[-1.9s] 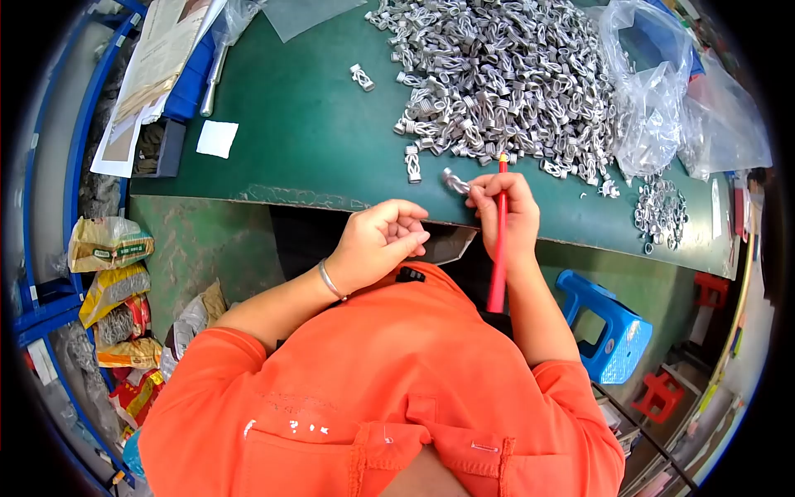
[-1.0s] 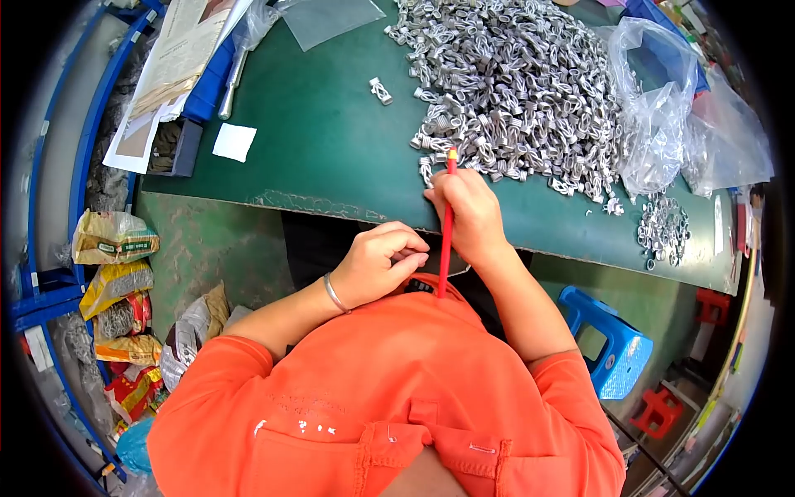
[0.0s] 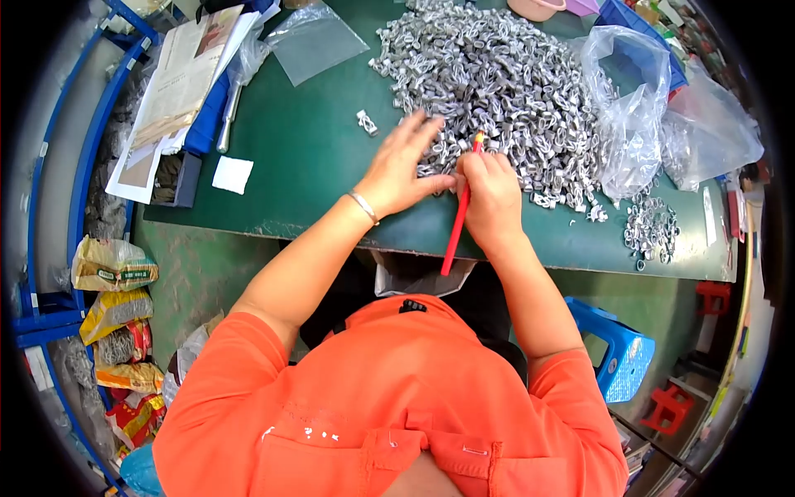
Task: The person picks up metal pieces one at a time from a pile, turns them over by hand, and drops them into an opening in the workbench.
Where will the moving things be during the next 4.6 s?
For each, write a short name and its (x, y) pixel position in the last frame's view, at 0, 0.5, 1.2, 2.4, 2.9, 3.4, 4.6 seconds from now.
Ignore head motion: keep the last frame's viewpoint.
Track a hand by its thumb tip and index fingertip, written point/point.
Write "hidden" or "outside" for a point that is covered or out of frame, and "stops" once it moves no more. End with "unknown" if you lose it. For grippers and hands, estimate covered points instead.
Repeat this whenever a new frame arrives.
red pencil: (461, 209) (538, 250) (522, 288) (557, 257) (540, 269) (537, 275) (496, 288)
bunch of silver metal pieces: (442, 152) (465, 204) (442, 199) stops
silver metal piece: hidden hidden hidden (523, 208) (491, 228) (483, 244) hidden
silver metal piece: hidden hidden hidden (513, 223) (484, 243) (447, 234) (435, 261)
left hand: (448, 179)/(442, 119) (449, 230)/(464, 193) (458, 254)/(463, 239) (481, 258)/(487, 226) (479, 257)/(476, 248) (455, 241)/(454, 229) (439, 269)/(442, 246)
right hand: (462, 175)/(467, 167) (506, 205)/(516, 210) (483, 261)/(514, 251) (539, 206)/(545, 210) (512, 224)/(522, 223) (506, 239)/(516, 235) (461, 252)/(475, 251)

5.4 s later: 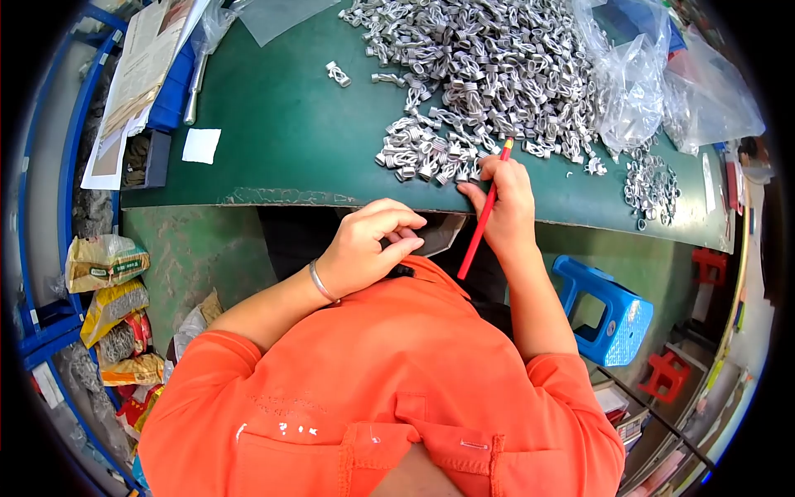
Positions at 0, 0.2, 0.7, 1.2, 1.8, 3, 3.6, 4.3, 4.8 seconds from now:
red pencil: (486, 210) (504, 217) (507, 249) (486, 218) (516, 228) (518, 225) (489, 264) (522, 246) (515, 259)
silver metal piece: hidden (489, 160) (448, 212) (409, 227) hidden hidden hidden hidden hidden
silver metal piece: hidden hidden hidden hidden hidden (455, 180) (420, 228) hidden hidden
silver metal piece: hidden hidden hidden hidden hidden hidden (455, 183) (467, 204) (458, 226)
left hand: (416, 242)/(421, 224) (412, 236)/(417, 217) (432, 223)/(436, 199) (407, 232)/(411, 218) (425, 207)/(429, 179) (415, 214)/(418, 196) (410, 235)/(408, 218) (443, 212)/(447, 196) (440, 236)/(446, 220)
right hand: (469, 183)/(486, 172) (492, 178)/(506, 174) (462, 220)/(487, 206) (466, 174)/(481, 173) (475, 189)/(506, 178) (474, 181)/(490, 179) (439, 240)/(461, 240) (479, 212)/(506, 202) (470, 226)/(496, 221)

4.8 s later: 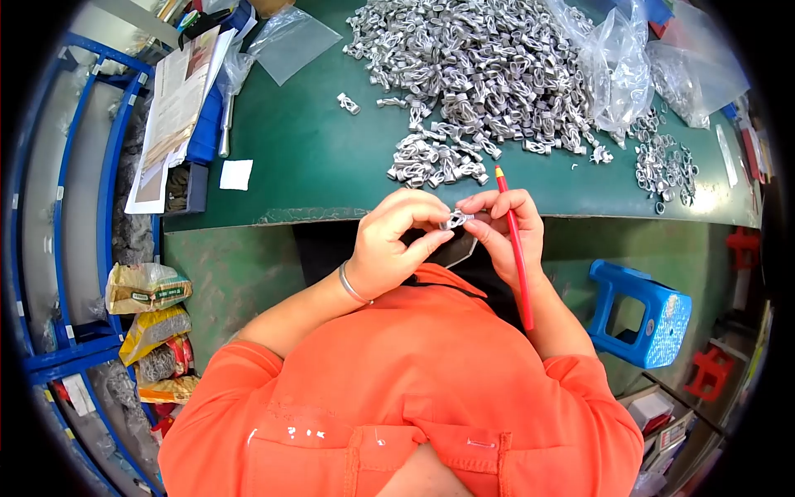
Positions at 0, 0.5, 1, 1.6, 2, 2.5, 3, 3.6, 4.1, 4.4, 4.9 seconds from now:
red pencil: (517, 248) (500, 203) (488, 230) (513, 250) (526, 217) (506, 248) (497, 215) (492, 246) (515, 218) (481, 248) (470, 198)
silver metal piece: hidden (475, 167) (439, 201) (435, 230) hidden hidden hidden hidden hidden hidden hidden
silver metal piece: hidden hidden (468, 170) (468, 170) (468, 183) (434, 227) hidden hidden hidden hidden hidden
silver metal piece: hidden hidden hidden hidden hidden hidden (455, 170) (430, 222) hidden hidden hidden
silver metal piece: hidden hidden hidden hidden hidden hidden (432, 177) (432, 177) (444, 189) (426, 224) hidden
left hand: (442, 233)/(444, 216) (420, 246)/(428, 231) (426, 209)/(428, 195) (422, 244)/(425, 231) (422, 239)/(425, 224) (422, 239)/(421, 227) (421, 235)/(425, 222) (417, 235)/(419, 220) (416, 232)/(421, 221) (420, 234)/(423, 215) (417, 240)/(418, 229)
right hand: (470, 222)/(493, 214) (481, 176)/(493, 165) (450, 209)/(461, 204) (488, 208)/(503, 212) (488, 178)/(502, 182) (462, 222)/(482, 215) (468, 171)/(481, 172) (461, 214)/(468, 215) (468, 191)/(479, 183) (442, 232)/(456, 223) (458, 170)/(457, 162)

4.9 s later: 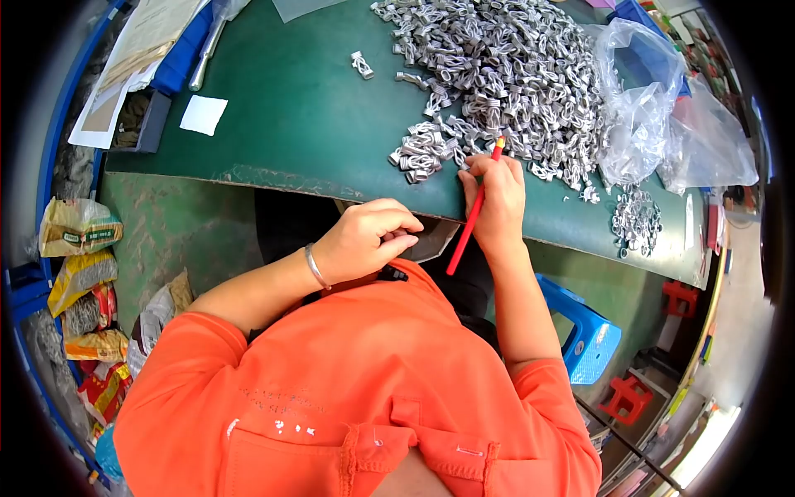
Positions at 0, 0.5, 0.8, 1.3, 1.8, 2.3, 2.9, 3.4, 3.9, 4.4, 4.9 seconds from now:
red pencil: (475, 207) (472, 213) (478, 232) (459, 231) (500, 257) (497, 263) (488, 221) (477, 253) (466, 190) (484, 250) (451, 190)
silver metal piece: (460, 155) (467, 182) (467, 182) (471, 192) (481, 218) (482, 218) hidden hidden hidden hidden hidden
silver metal piece: hidden (475, 169) (480, 179) (480, 179) (480, 179) (480, 179) (482, 181) (449, 218) hidden hidden hidden
silver metal piece: hidden hidden (474, 159) (474, 159) (474, 159) (474, 159) (474, 159) (474, 159) (464, 160) (445, 211) hidden
left hand: (410, 239)/(415, 228) (416, 230)/(422, 221) (423, 220)/(431, 197) (422, 215)/(435, 189) (432, 226)/(436, 205) (434, 228)/(443, 206) (417, 239)/(427, 231) (439, 226)/(446, 204) (411, 239)/(420, 225) (428, 225)/(433, 198) (405, 157)/(404, 142)
right hand: (468, 175)/(475, 168) (463, 197)/(482, 186) (466, 203)/(486, 204) (444, 212)/(465, 209) (483, 209)/(497, 211) (471, 220)/(493, 218) (489, 195)/(506, 198) (455, 227)/(482, 229) (456, 173)/(476, 167) (462, 218)/(487, 216) (445, 166)/(465, 164)

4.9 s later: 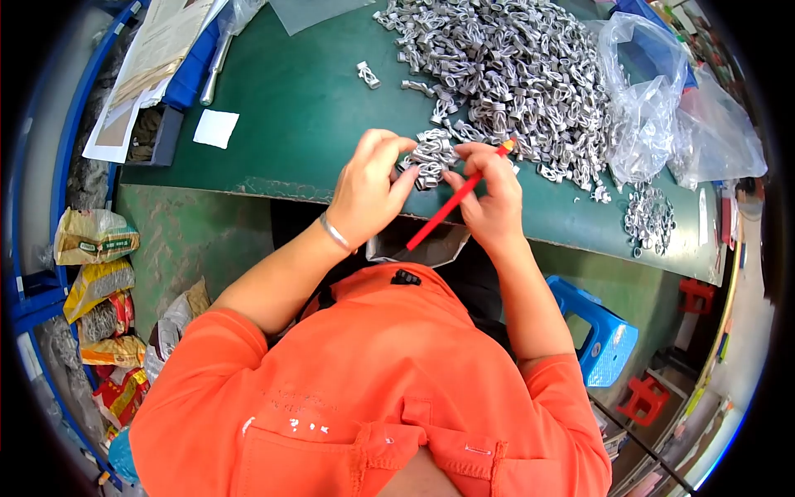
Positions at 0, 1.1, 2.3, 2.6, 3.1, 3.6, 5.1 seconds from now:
red pencil: (460, 196) (483, 231) (594, 137) (470, 204) (505, 255) (508, 238) (468, 205)
silver metal piece: hidden hidden (464, 170) (464, 170) (475, 202) (441, 233) hidden
left hand: (413, 165)/(411, 151) (437, 207)/(441, 179) (403, 197)/(405, 181) (421, 198)/(429, 177) (448, 215)/(454, 191) (429, 238)/(435, 224) (413, 224)/(418, 192)
right hand: (453, 173)/(472, 170) (468, 195)/(493, 196) (597, 93)/(612, 101) (464, 187)/(477, 180) (491, 209)/(507, 212) (507, 201)/(524, 214) (459, 176)/(476, 176)

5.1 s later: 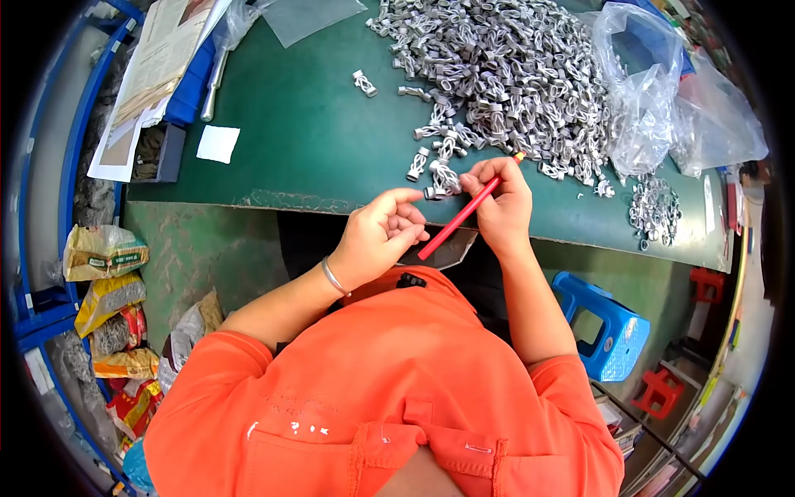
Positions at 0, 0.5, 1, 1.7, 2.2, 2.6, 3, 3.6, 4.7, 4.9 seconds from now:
red pencil: (470, 207) (475, 219) (483, 249) (495, 238) (477, 252) (463, 217) (499, 248) (457, 199) (480, 222) (466, 188)
silver metal piece: (448, 180) (448, 181) (452, 211) hidden hidden hidden hidden hidden hidden hidden
silver metal piece: hidden hidden hidden (458, 195) (453, 220) hidden hidden hidden hidden hidden
silver metal piece: hidden hidden (437, 189) (437, 189) (437, 189) (440, 189) (458, 208) hidden hidden hidden
silver metal piece: (447, 147) (447, 147) (447, 147) (447, 147) (447, 147) (447, 147) (447, 147) (447, 147) (427, 197) (414, 229)
left hand: (416, 229)/(420, 197) (424, 214)/(423, 182) (433, 221)/(434, 198) (425, 232)/(429, 214) (436, 233)/(438, 214) (418, 240)/(424, 228) (440, 214)/(446, 184) (413, 229)/(419, 224) (418, 202)/(419, 184) (412, 236)/(421, 221)
right hand: (459, 179)/(477, 179) (458, 190)/(480, 188) (465, 219)/(495, 218) (479, 190)/(493, 187) (464, 229)/(487, 227) (458, 194)/(472, 198) (474, 205)/(490, 206) (446, 174)/(471, 173) (468, 185)/(487, 191) (465, 159)/(477, 160)

